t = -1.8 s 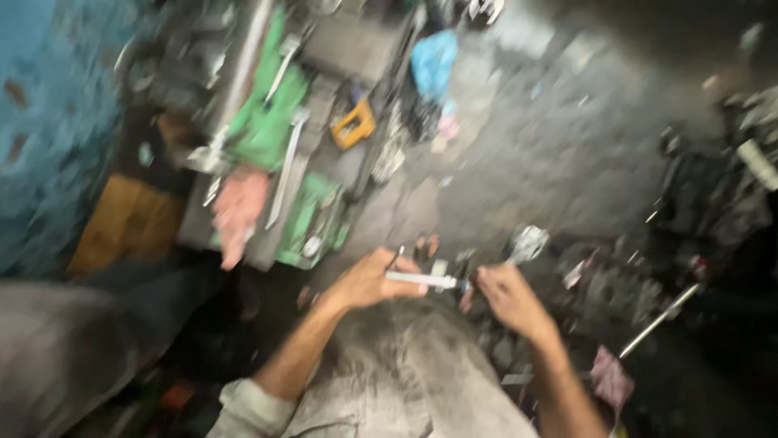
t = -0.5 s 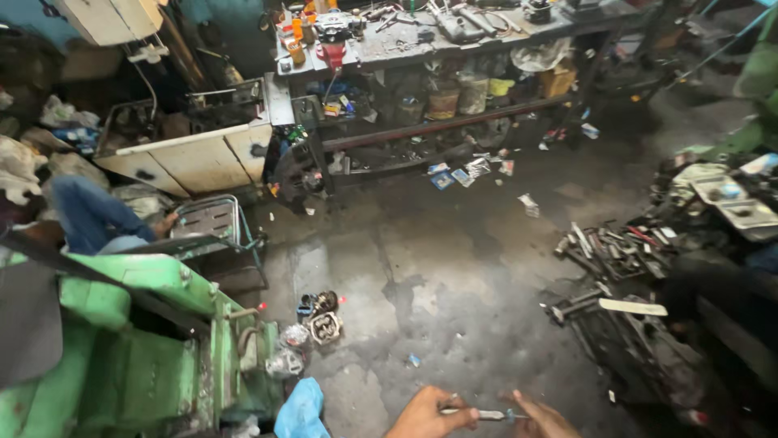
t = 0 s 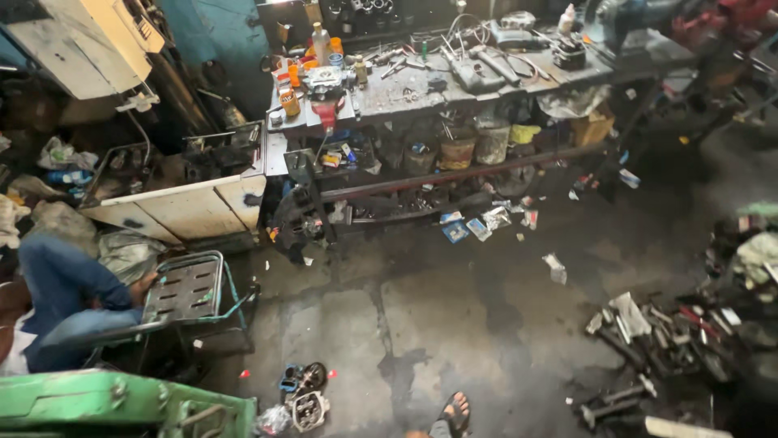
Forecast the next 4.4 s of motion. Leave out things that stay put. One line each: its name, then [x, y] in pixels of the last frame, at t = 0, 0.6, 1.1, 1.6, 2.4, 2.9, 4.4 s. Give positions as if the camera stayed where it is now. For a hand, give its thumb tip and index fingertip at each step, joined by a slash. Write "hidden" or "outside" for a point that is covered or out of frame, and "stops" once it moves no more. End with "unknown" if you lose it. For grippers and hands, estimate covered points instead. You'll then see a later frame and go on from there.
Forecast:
steel valve seat cutter shaft with thin pilot: outside [450, 270] [410, 161] [399, 112] [377, 101] [366, 104] [358, 65]
thin steel crossbar rod: hidden [415, 268] [382, 170] [377, 122] [367, 109] [355, 117] hidden
small ring-shaped cutter head: outside [460, 266] [419, 157] [406, 108] [379, 96] [367, 100] hidden
left hand: outside [434, 257]/[435, 269] [396, 158]/[396, 173] [386, 109]/[390, 121] [368, 94]/[376, 103] [356, 103]/[360, 112] [377, 76]/[355, 63]
right hand: [488, 405]/[486, 403] [464, 258]/[457, 262] [423, 146]/[414, 158] [404, 96]/[395, 111] [386, 103]/[376, 106] [371, 101]/[374, 108] [362, 75]/[347, 77]

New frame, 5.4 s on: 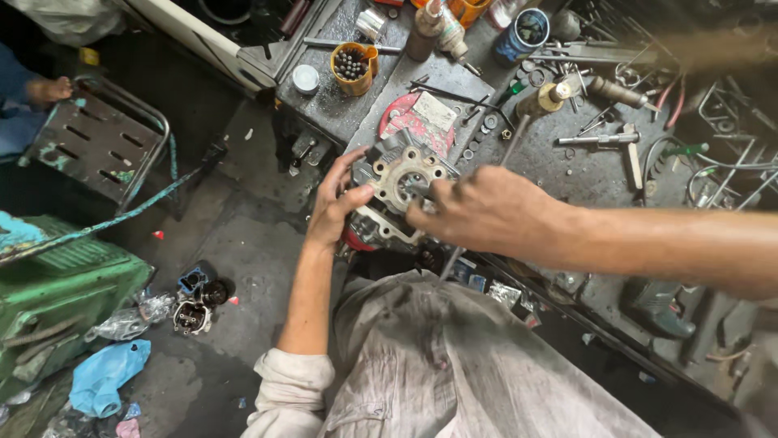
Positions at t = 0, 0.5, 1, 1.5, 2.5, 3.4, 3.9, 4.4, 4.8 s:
steel valve seat cutter shaft with thin pilot: [463, 212] [448, 197] [443, 185] [433, 189] [412, 197] [449, 227] [443, 228] [436, 229] [428, 237]
thin steel crossbar rod: [477, 219] [513, 220] [485, 203] [452, 236] [460, 207] [501, 234] [431, 276] [440, 251] [448, 225]
small ring-shaped cutter head: hidden [435, 190] [416, 174] [411, 171] [381, 186] [416, 210] [394, 202] hidden hidden
left hand: [366, 193]/[366, 150] [389, 187]/[381, 146] [372, 180]/[352, 150] [434, 280]/[430, 295] [448, 248]/[398, 292] [533, 177]/[517, 178] [423, 317]/[412, 313] [496, 140]/[502, 89] [449, 183]/[396, 225]
right hand: [459, 212]/[428, 195] [464, 222]/[438, 205] [494, 174]/[477, 147] [468, 191]/[441, 163] [492, 201]/[489, 138] [464, 228]/[446, 216] [446, 229]/[409, 191] [438, 231]/[424, 231] [502, 201]/[510, 146]

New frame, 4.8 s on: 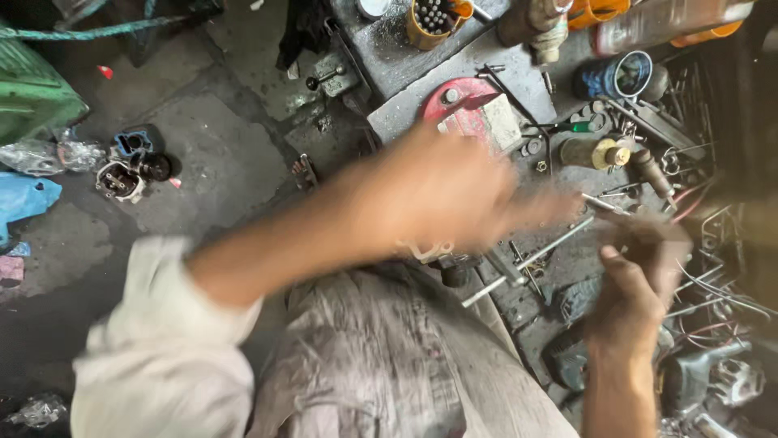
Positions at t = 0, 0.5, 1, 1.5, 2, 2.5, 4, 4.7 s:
steel valve seat cutter shaft with thin pilot: [498, 262] [489, 250] [482, 240] [493, 250] [505, 260] [495, 272] [599, 280] [447, 305]
thin steel crossbar rod: [528, 262] [439, 318] [534, 274] [453, 300] [564, 294] hidden [536, 332] [409, 327]
blue-grey striped rag: [581, 298] [581, 298] [581, 298] [581, 298] [581, 298] [581, 298] [581, 298] [572, 311]
small ring-shaped cutter head: hidden hidden [452, 206] [446, 203] hidden hidden [613, 259] [462, 297]
left hand: [557, 224]/[462, 228] [425, 338]/[392, 253] [614, 243]/[575, 224] [432, 325]/[414, 311] [641, 220]/[628, 175] [588, 173]/[585, 154] [524, 339]/[533, 300] [438, 323]/[435, 311]
right hand: [588, 260]/[621, 207] [501, 270]/[499, 221] [507, 256]/[463, 237] [492, 250]/[481, 201] [507, 255]/[499, 257] [596, 421]/[569, 342] [548, 328]/[559, 310] [567, 303]/[600, 295]

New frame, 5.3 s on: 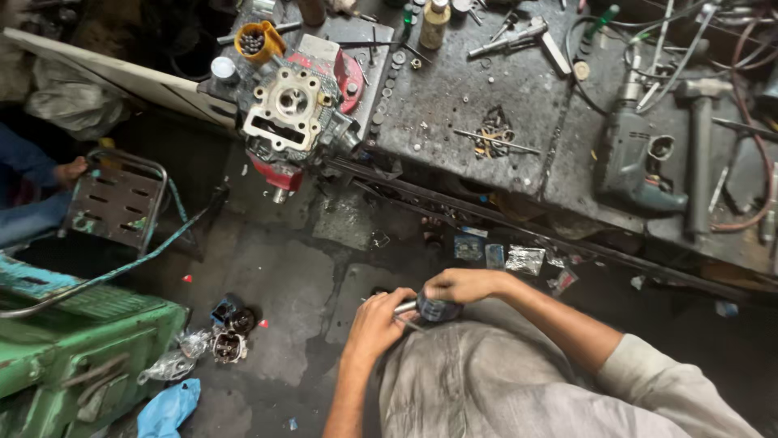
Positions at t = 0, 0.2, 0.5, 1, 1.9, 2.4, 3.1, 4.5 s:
steel valve seat cutter shaft with thin pilot: [408, 305] [429, 301] [428, 283] [429, 238] [399, 266] [395, 274] [384, 305] [524, 152]
thin steel crossbar rod: [408, 322] [407, 305] [405, 274] [408, 238] [354, 269] [353, 272] [347, 308] [490, 129]
blue-grey striped rag: [438, 307] [439, 301] [437, 279] [440, 237] [454, 108] stops
small ring-shaped cutter head: hidden hidden hidden hidden [417, 263] [413, 274] [404, 305] [544, 164]
left hand: [414, 316]/[409, 294] [427, 308]/[424, 287] [415, 263]/[387, 228] [416, 211]/[416, 219] [362, 243]/[381, 263] [359, 245]/[378, 267] [350, 281]/[371, 301] [513, 105]/[510, 138]
right hand: [428, 305]/[424, 303] [435, 313]/[438, 298] [430, 294]/[424, 287] [437, 246]/[434, 227] [421, 247]/[428, 283] [420, 288]/[422, 266] [404, 305]/[409, 306] [542, 173]/[546, 165]

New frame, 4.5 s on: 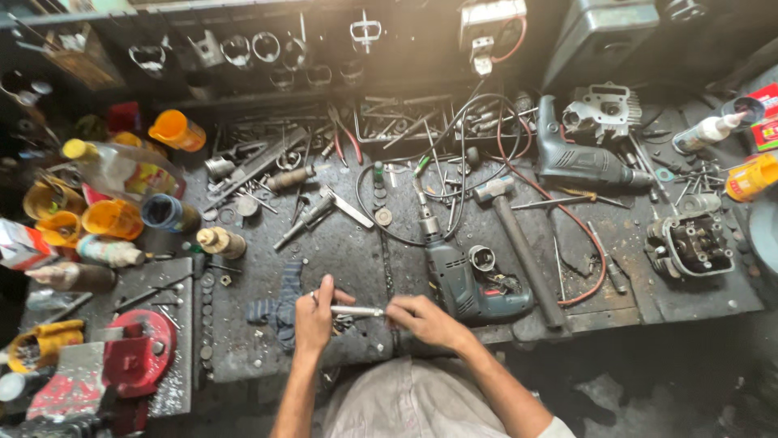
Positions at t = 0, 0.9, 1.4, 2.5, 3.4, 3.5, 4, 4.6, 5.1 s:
steel valve seat cutter shaft with thin pilot: [362, 311] [313, 286] [322, 284] [328, 276] [327, 264] [328, 266] [334, 283] [333, 314] [330, 279]
thin steel crossbar rod: [320, 307] [289, 316] [297, 311] [299, 300] [296, 290] [296, 293] [302, 306] [302, 327] [298, 294]
left hand: [328, 278]/[348, 299] [287, 289]/[310, 297] [296, 285]/[317, 295] [301, 279]/[322, 289] [302, 272]/[322, 281] [301, 273]/[321, 282] [306, 283]/[324, 295] [303, 304]/[322, 312] [295, 270]/[311, 267]
right hand: [388, 325]/[390, 311] [389, 146]/[399, 136] [388, 141]/[406, 131] [392, 115]/[404, 114] [381, 126]/[404, 114] [388, 130]/[408, 114] [401, 143]/[408, 139] [372, 161]/[375, 152] [446, 97]/[431, 94]

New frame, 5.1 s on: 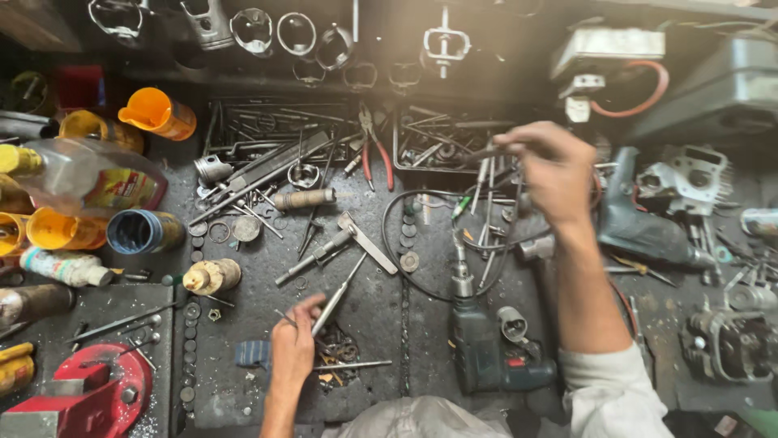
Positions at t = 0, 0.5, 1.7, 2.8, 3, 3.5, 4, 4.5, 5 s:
steel valve seat cutter shaft with thin pilot: [333, 302] [356, 320] stops
thin steel crossbar rod: [299, 328] [400, 339] outside outside outside outside outside outside outside
steel cutter shaft with narrow pilot: [492, 152] [502, 314] outside outside outside outside outside outside outside
blue-grey striped rag: [260, 353] [260, 353] [276, 348] outside outside outside outside outside outside
left hand: [298, 303]/[315, 293] [390, 345]/[397, 332] outside outside outside outside outside outside outside
right hand: [524, 144]/[507, 139] [559, 311]/[533, 308] [290, 376]/[270, 342] outside outside outside outside outside outside

